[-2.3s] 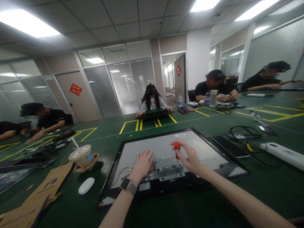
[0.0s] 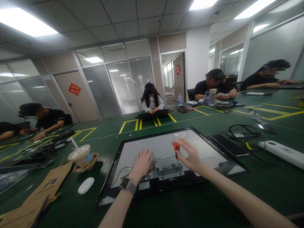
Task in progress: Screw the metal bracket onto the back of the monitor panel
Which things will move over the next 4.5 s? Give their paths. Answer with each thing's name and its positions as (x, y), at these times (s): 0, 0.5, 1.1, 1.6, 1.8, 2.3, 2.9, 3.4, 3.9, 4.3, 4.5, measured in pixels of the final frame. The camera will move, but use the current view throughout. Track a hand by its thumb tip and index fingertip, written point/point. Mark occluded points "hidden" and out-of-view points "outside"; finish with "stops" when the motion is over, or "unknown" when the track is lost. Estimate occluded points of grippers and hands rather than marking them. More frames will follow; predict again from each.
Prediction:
right hand: (177, 150)/(171, 144) (175, 149)/(172, 145) (176, 149)/(171, 144) (182, 147)/(174, 146) (176, 151)/(174, 150) (182, 148)/(174, 143) (182, 148)/(174, 145) (177, 150)/(173, 147) (175, 152)/(171, 146) (176, 150)/(172, 147) (178, 149)/(172, 144)

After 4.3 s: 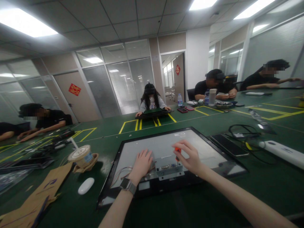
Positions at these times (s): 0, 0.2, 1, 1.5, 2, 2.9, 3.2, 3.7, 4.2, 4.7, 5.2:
right hand: (176, 150)/(172, 147) (178, 149)/(172, 144) (177, 151)/(172, 148) (181, 150)/(174, 146) (176, 157)/(171, 152) (180, 147)/(173, 145) (177, 149)/(172, 146) (175, 149)/(172, 146) (175, 150)/(171, 147) (179, 149)/(173, 146) (181, 146)/(177, 148)

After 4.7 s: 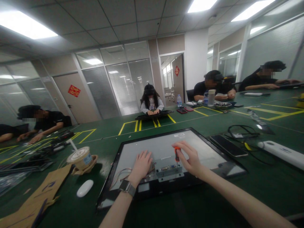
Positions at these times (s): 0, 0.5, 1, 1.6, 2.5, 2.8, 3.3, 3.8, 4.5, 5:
right hand: (178, 150)/(172, 147) (180, 147)/(177, 149) (179, 150)/(175, 150) (178, 151)/(172, 149) (175, 155)/(171, 149) (177, 155)/(171, 149) (175, 148)/(173, 144) (175, 147)/(172, 144) (174, 149)/(171, 144) (177, 148)/(171, 143)

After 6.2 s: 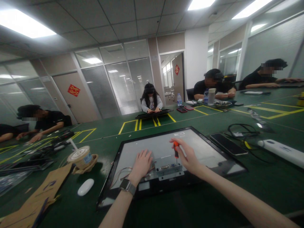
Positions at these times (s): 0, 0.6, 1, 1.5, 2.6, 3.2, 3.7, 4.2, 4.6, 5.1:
orange and black screwdriver: (176, 152) (176, 153) (176, 153) (172, 152) (168, 156) stops
right hand: (177, 148)/(171, 141) (177, 149)/(170, 143) (175, 153)/(170, 143) (176, 146)/(176, 137) (170, 154)/(167, 150) (170, 151)/(167, 151) (172, 147)/(166, 144) (171, 147)/(168, 141) (171, 149)/(168, 146) (172, 149)/(167, 145)

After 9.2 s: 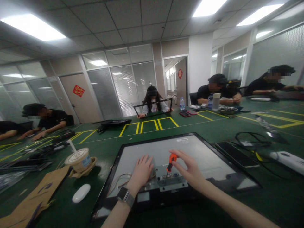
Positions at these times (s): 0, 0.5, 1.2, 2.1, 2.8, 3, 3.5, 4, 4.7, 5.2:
orange and black screwdriver: (171, 165) (170, 165) (170, 165) (170, 166) (163, 165) (163, 165) (164, 167) (163, 163) stops
right hand: (173, 161)/(168, 153) (173, 160)/(169, 152) (172, 160)/(168, 153) (173, 159)/(167, 156) (161, 159)/(156, 157) (162, 157)/(157, 158) (165, 162)/(154, 162) (160, 157)/(152, 152) (160, 154)/(157, 156) (160, 152)/(157, 153)

